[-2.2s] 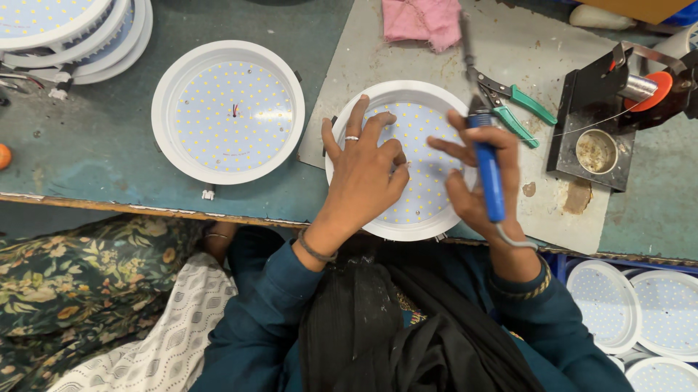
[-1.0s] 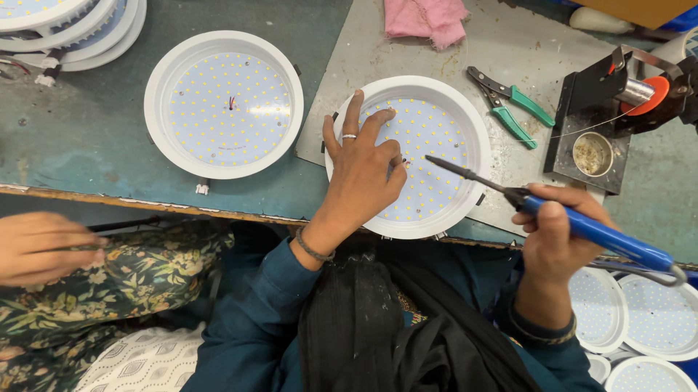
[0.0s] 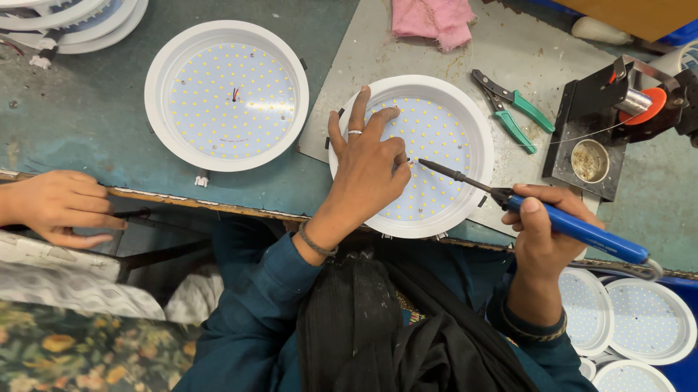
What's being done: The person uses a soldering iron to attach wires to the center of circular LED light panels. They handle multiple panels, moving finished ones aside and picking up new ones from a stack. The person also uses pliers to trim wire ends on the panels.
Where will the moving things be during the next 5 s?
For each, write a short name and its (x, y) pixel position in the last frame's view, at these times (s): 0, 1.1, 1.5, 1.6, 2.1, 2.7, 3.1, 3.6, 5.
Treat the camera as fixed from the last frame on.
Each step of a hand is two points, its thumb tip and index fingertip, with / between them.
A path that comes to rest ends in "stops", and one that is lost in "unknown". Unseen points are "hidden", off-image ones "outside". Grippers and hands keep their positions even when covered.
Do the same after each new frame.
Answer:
blue soldering iron: (537, 212) (540, 214) (553, 199) (545, 197) (531, 180) (496, 159) (490, 152) stops
round white LED panel: (411, 156) (411, 159) (405, 157) (405, 157) (409, 127) outside stops
left hand: (401, 167)/(394, 173) (401, 168)/(402, 162) (406, 251)/(388, 183) (384, 216)/(368, 208) (388, 137)/(395, 115) (411, 108)/(422, 83) (390, 170)/(399, 158) (402, 164)/(393, 162) (407, 167)/(402, 167)
right hand: (532, 198)/(526, 192) (537, 205)/(528, 196) (567, 195)/(554, 183) (561, 196)/(552, 179) (530, 198)/(549, 154) (459, 194)/(487, 153) (457, 187)/(480, 149) stops

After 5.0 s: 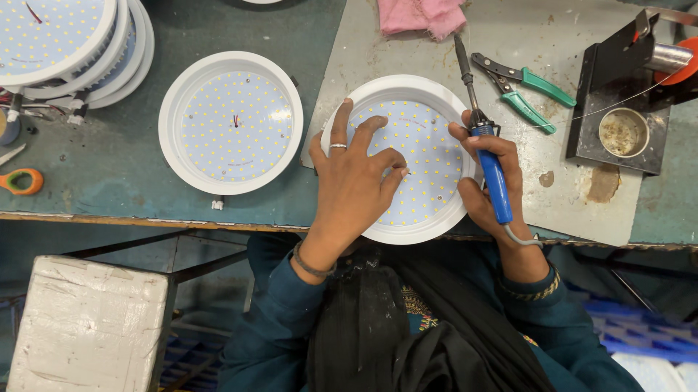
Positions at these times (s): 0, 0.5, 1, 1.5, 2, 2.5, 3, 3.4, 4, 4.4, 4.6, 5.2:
blue soldering iron: (485, 147) (475, 151) outside outside outside stops
green-handled pliers: (520, 89) (520, 89) (520, 89) (520, 89) (516, 78) (628, 20) (591, 76) (568, 155) (529, 177) stops
round white LED panel: (401, 159) (399, 162) (406, 160) (411, 156) (404, 159) (422, 146) (423, 135) (424, 148) (430, 152) (432, 151) stops
left hand: (403, 172)/(398, 172) (396, 168)/(391, 166) (406, 171)/(402, 164) (408, 164)/(402, 160) (403, 164)/(398, 161) (408, 137)/(416, 136) (415, 127)/(424, 128) (425, 147)/(428, 141) (434, 154)/(441, 145) (436, 153)/(441, 147) stops
right hand: (466, 180)/(472, 144) (465, 182)/(472, 146) outside outside (518, 99)/(529, 63) outside (614, 129)/(550, 45) (567, 167)/(526, 147) (524, 198)/(496, 183) (525, 198)/(502, 184) (520, 200)/(503, 185) (515, 204)/(511, 185)

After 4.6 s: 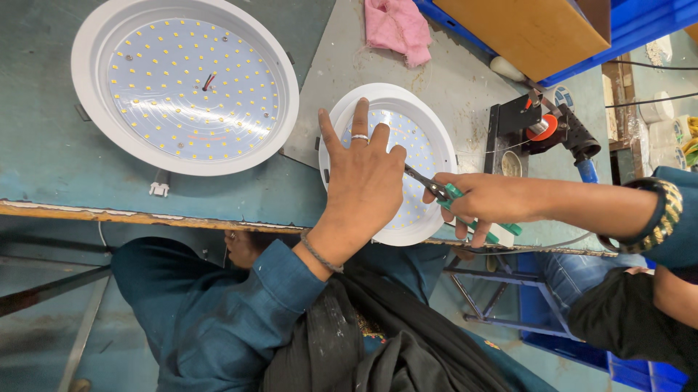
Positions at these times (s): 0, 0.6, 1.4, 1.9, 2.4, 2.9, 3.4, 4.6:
green-handled pliers: (454, 199) (454, 198) (447, 199) (445, 190) (505, 121) (452, 100) (452, 93) (452, 93)
round white LED panel: (388, 164) (390, 162) (385, 160) (385, 160) (387, 162) (385, 166) (377, 154) (385, 158)
left hand: (394, 166)/(392, 163) (396, 164)/(394, 161) (395, 162)/(391, 159) (394, 158)/(391, 160) (393, 165)/(389, 167) (379, 163)/(381, 163) (364, 150)/(376, 155) (384, 165)/(376, 166)
right hand: (450, 214)/(425, 202) (447, 216)/(433, 202) (449, 223)/(417, 198) (442, 227)/(425, 188) (496, 145)/(487, 109) (437, 100)/(450, 80) (415, 156)/(421, 123) (423, 163)/(427, 136)

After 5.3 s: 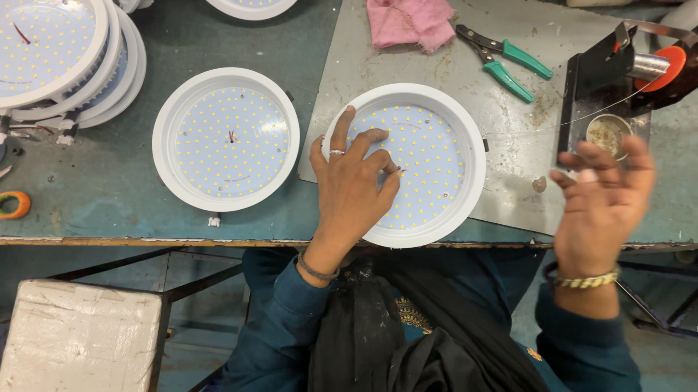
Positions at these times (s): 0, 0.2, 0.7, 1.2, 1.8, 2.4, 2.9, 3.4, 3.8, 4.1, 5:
blue soldering iron: hidden hidden outside (689, 242) (646, 231) (615, 232) (644, 226) (626, 202) (562, 190) (548, 184) (533, 183)
left hand: (393, 175)/(388, 178) (394, 175)/(387, 177) (392, 174)/(384, 179) (396, 171)/(388, 173) (396, 174)/(391, 172) (394, 172)/(390, 172) (397, 170)/(392, 170) (398, 166)/(394, 161) stops
right hand: (584, 173)/(620, 146) (673, 172)/outside outside outside (670, 223)/(649, 224) (626, 223)/(617, 225) (670, 218)/(650, 221) (655, 193)/(630, 196) (573, 179)/(561, 187) (553, 173)/(546, 178) (538, 172)/(532, 174)

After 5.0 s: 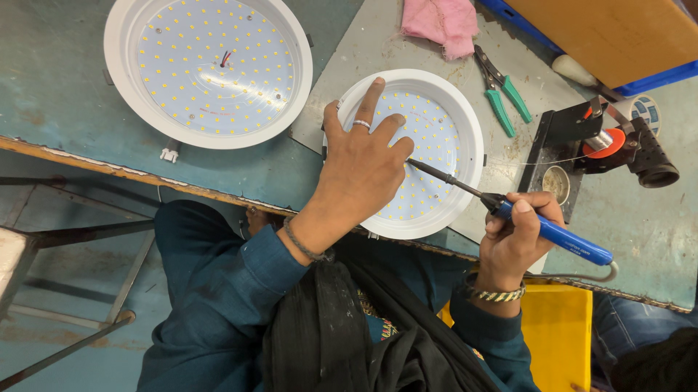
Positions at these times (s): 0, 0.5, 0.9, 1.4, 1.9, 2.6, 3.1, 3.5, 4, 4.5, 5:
blue soldering iron: (513, 211) (530, 219) (532, 224) (519, 216) (521, 217) (516, 217) (533, 223) (523, 217) (526, 217) (519, 215) (528, 218)
right hand: (526, 203)/(516, 203) (543, 212)/(531, 212) (545, 215)/(532, 214) (525, 204)/(514, 205) (526, 203)/(514, 204) (518, 205)/(509, 204) (537, 211)/(527, 211) (524, 203)/(517, 203) (529, 203)/(520, 204) (521, 203)/(512, 202) (534, 208)/(523, 208)

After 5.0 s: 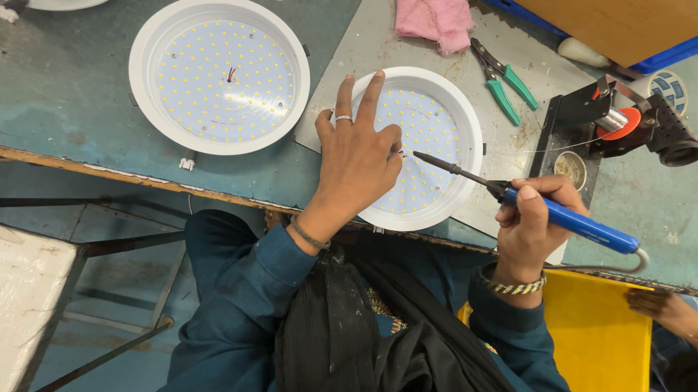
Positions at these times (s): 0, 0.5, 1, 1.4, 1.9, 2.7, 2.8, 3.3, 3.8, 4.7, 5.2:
blue soldering iron: (528, 201) (539, 207) (547, 208) (552, 212) (540, 239) (513, 224) (511, 217) (465, 206) (488, 159) (479, 164) (480, 163)
round white LED panel: (404, 149) (405, 150) (405, 150) (409, 134) (356, 34) outside outside stops
left hand: (395, 151)/(390, 148) (384, 150)/(387, 111) (358, 179)/(313, 131) (340, 134)/(327, 80) unknown
right hand: (532, 190)/(524, 192) (553, 199)/(538, 198) (567, 208)/(550, 196) (575, 217)/(566, 200) (550, 244)/(544, 229) (516, 234)/(510, 214) (503, 232)/(504, 210) (428, 217)/(463, 197) (454, 186)/(487, 148) (449, 187)/(477, 149) (453, 186)/(478, 150)

